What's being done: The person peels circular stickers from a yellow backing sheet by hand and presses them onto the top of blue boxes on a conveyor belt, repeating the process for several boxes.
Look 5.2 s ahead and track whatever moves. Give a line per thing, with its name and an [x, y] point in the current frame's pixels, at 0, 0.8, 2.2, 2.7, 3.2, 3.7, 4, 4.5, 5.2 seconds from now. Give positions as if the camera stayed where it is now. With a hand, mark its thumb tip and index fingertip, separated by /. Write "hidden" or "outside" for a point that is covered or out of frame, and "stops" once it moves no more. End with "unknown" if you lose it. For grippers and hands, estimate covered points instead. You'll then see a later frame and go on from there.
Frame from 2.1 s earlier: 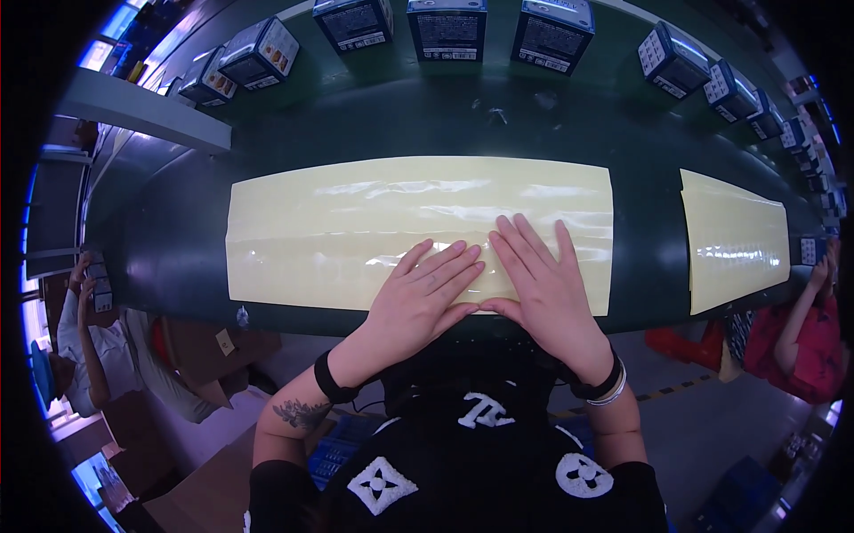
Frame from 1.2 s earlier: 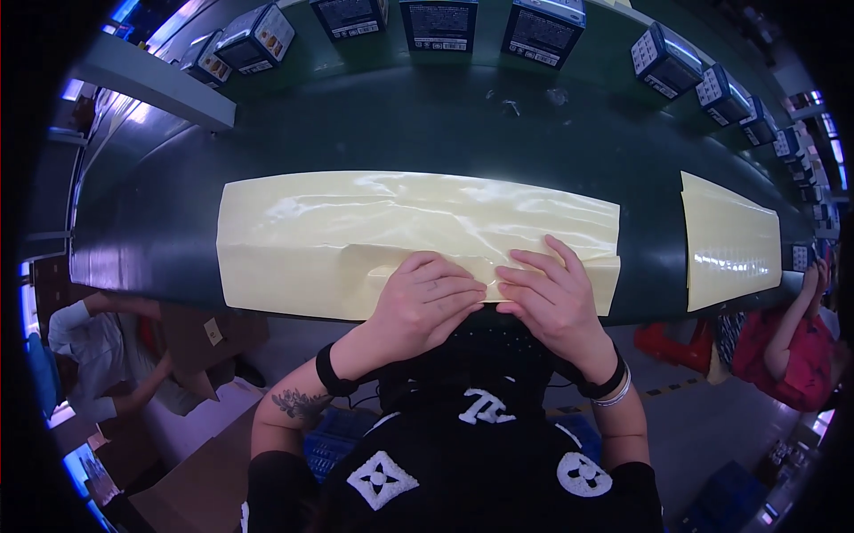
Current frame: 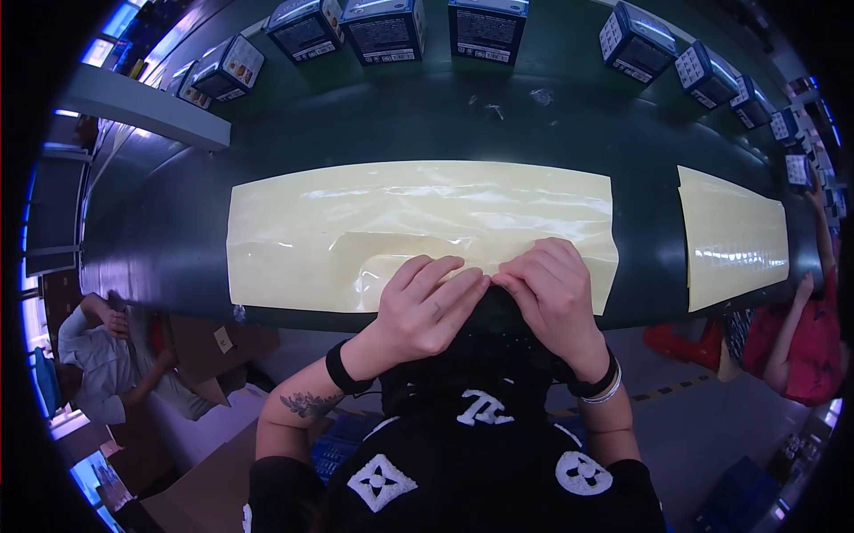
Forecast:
left hand: [467, 293]/[482, 280] [462, 288]/[481, 278] [468, 291]/[483, 284] [467, 298]/[482, 297] [461, 313]/[467, 307] [360, 41]/[353, 33] [368, 31]/[363, 21] [378, 44]/[384, 22] [464, 297]/[475, 283]
right hand: [499, 276]/[510, 273] [502, 271]/[511, 272] [504, 271]/[512, 273] [501, 275]/[507, 277] [500, 271]/[510, 270] [501, 286]/[507, 269] [507, 287]/[513, 270] [504, 287]/[506, 263] [485, 290]/[487, 257]

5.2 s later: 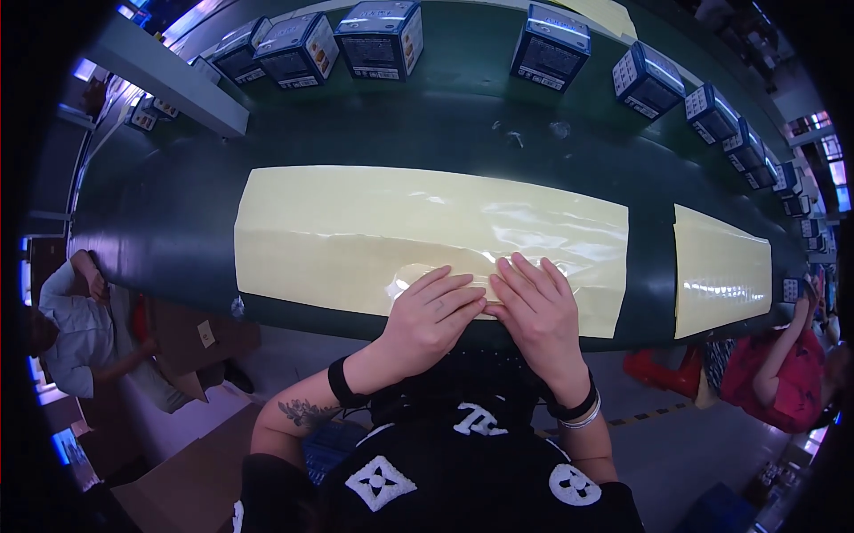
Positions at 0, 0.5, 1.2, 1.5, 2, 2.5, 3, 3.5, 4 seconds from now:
yellow sticker backing sheet: [432, 240] [446, 250] [479, 254] [479, 254] [459, 249] [465, 262] [482, 266] stops
left hand: [469, 316]/[483, 302] [505, 168]/[503, 150] [536, 39]/[537, 26] [526, 39]/[534, 21] [480, 305]/[496, 272] [486, 331]/[494, 319] [494, 335]/[507, 325] [495, 336]/[507, 319] [498, 341]/[504, 331]
right hand: [490, 310]/[495, 276] [480, 324]/[500, 275] [492, 326]/[510, 286] [500, 319]/[510, 288] [493, 326]/[502, 290] unknown

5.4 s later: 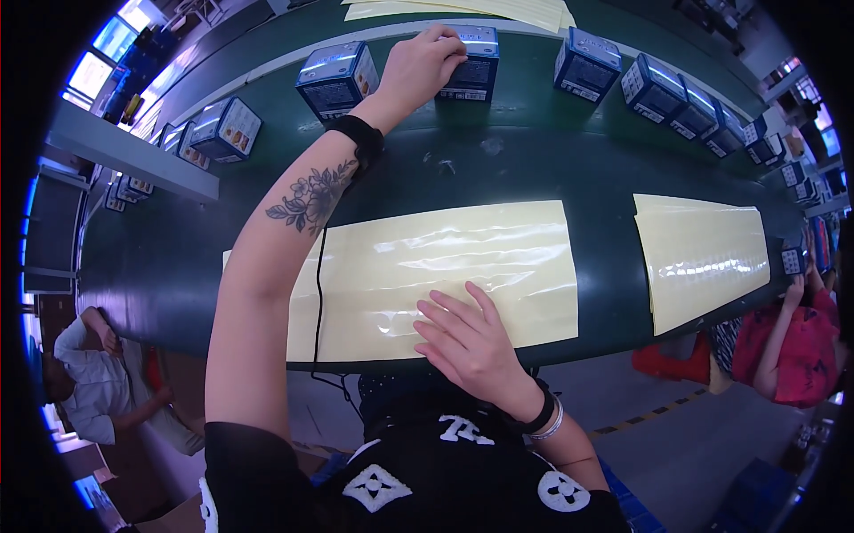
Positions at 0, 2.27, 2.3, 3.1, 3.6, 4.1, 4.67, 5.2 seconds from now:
yellow sticker backing sheet: [414, 285] [402, 286] [404, 290] [403, 287] [415, 284] [424, 282] [438, 277] [447, 276]
left hand: [462, 59]/[461, 49] [435, 349]/[439, 318] [437, 349]/[441, 320] [443, 354]/[439, 342] [453, 343]/[453, 333] [469, 342]/[470, 330] [487, 339]/[486, 328] [509, 331]/[507, 325]
right hand: [419, 360]/[422, 322] [442, 344]/[440, 311] [448, 345]/[445, 314] [451, 353]/[458, 314] [467, 350]/[470, 342] [478, 351]/[483, 346] [500, 343]/[503, 337] [518, 338]/[522, 332]

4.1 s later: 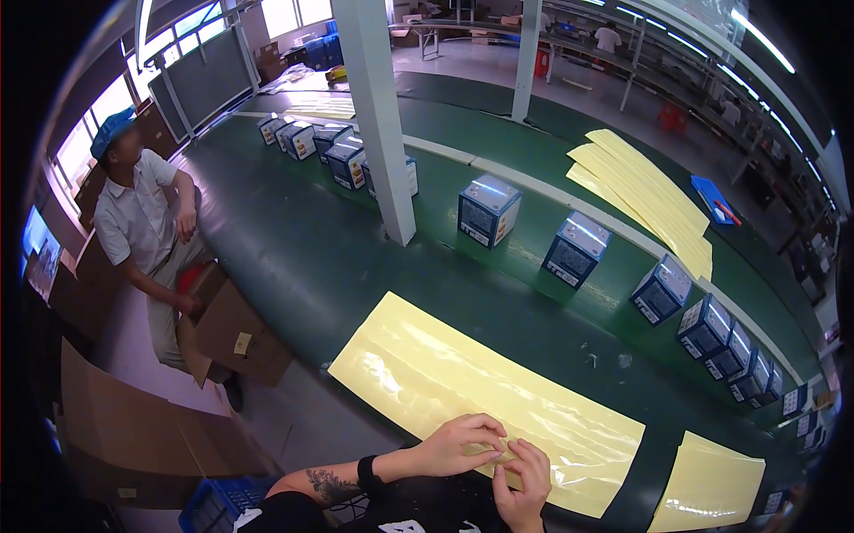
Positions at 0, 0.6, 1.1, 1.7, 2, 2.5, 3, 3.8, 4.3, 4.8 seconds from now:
yellow sticker backing sheet: [486, 400] [497, 402] [502, 406] [518, 414] [519, 415] [536, 413] [554, 420] [580, 442] stops
left hand: [494, 456]/[500, 449] [508, 461]/[513, 453] [526, 464]/[527, 460] [530, 475]/[533, 469] [532, 479]/[536, 471] [549, 467]/[552, 461] [547, 471]/[548, 457] [644, 291]/[649, 284] [647, 279]/[650, 272] [634, 275]/[645, 264]
right hand: [495, 466]/[502, 464] [513, 469]/[519, 466] [526, 473]/[533, 470] [528, 475]/[539, 477] [530, 477]/[547, 481] [547, 485]/[567, 473] [568, 479]/[583, 467] [572, 482]/[582, 475] [578, 484]/[587, 478] [580, 483]/[590, 478]

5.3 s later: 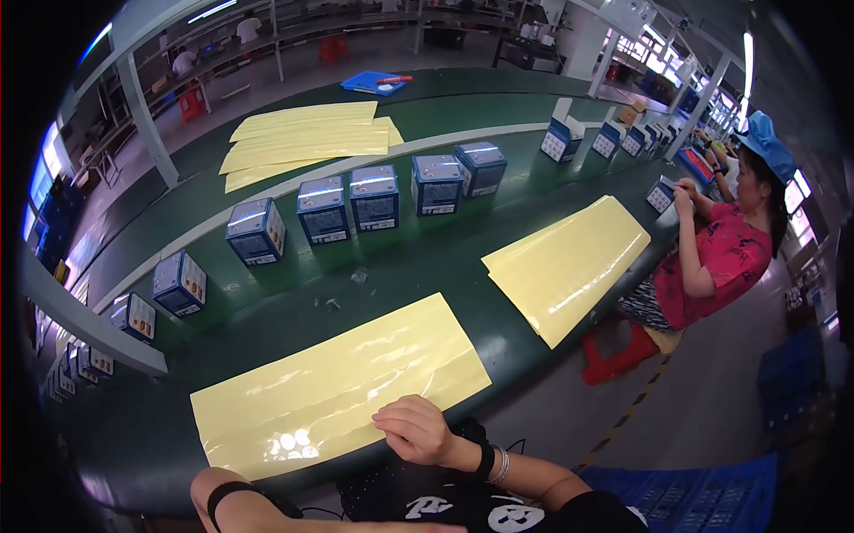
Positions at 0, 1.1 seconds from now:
right hand: [388, 423]/[382, 420] [417, 406]/[408, 395]

